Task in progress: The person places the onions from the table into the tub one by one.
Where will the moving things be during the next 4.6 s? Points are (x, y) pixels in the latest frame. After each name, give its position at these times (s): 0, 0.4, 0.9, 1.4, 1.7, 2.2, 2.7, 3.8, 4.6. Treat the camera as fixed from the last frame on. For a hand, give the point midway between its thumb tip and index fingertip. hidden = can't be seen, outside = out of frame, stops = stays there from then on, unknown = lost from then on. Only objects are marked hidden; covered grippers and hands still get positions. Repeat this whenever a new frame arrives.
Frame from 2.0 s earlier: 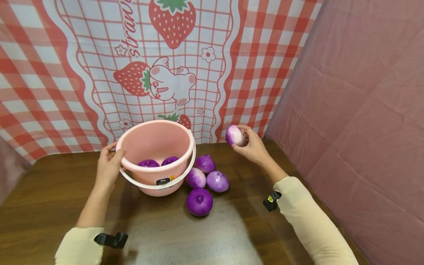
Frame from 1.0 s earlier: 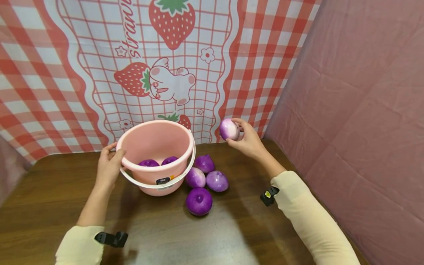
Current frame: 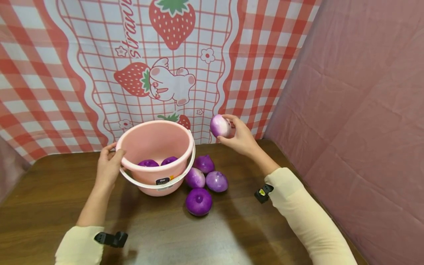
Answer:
purple and white onion: (220, 127) (214, 125) (209, 124) (201, 123) (197, 123) (191, 124) (187, 126) (175, 128) (168, 130)
right hand: (224, 127) (219, 126) (213, 124) (205, 123) (201, 124) (197, 125) (192, 126) (180, 128) (173, 131)

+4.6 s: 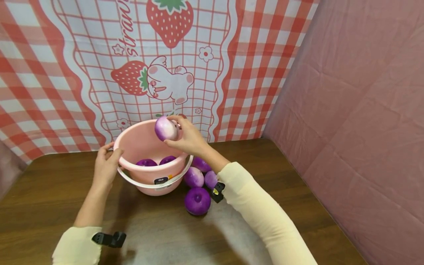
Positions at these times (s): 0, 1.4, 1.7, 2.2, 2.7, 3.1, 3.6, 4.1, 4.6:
purple and white onion: (166, 129) (155, 132) (155, 132) (153, 135) (155, 149) stops
right hand: (171, 130) (160, 132) (159, 132) (158, 134) (161, 132) (167, 129) (176, 128) (185, 128) (194, 130)

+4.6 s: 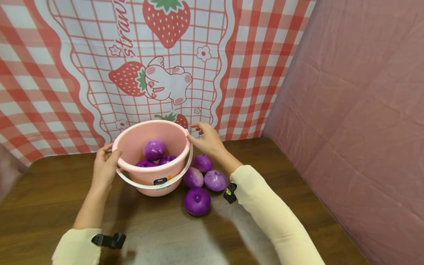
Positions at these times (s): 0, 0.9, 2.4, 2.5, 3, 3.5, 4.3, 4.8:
purple onion with pointed tip: (202, 163) (202, 163) (202, 163) (202, 163) (203, 162) (205, 161) (208, 157) (210, 154)
right hand: (193, 131) (204, 143) (208, 159) (208, 159) (208, 159) (211, 158) (216, 153) (218, 151)

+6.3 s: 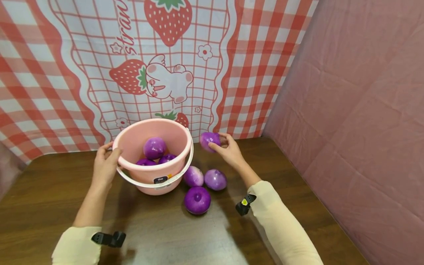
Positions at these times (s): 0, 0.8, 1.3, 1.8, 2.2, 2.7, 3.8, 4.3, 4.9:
purple onion with pointed tip: (210, 142) (206, 136) (204, 133) (202, 131) (201, 128) (197, 125) (179, 125) (171, 126) (162, 128)
right hand: (218, 139) (215, 133) (213, 130) (211, 127) (210, 124) (206, 122) (189, 121) (180, 123) (170, 126)

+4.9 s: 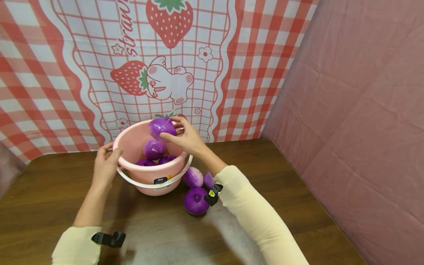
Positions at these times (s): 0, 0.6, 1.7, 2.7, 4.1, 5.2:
purple onion with pointed tip: (162, 129) (156, 131) (148, 132) (141, 145) (141, 162) (141, 162)
right hand: (170, 127) (164, 129) (155, 130) (149, 145) (162, 130) (200, 132)

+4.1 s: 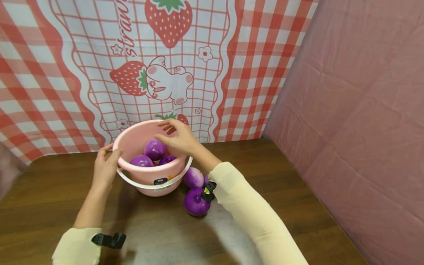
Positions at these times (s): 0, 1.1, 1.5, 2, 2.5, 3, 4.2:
right hand: (162, 131) (200, 132) (208, 142) (215, 152) (217, 164) (219, 174) (221, 175)

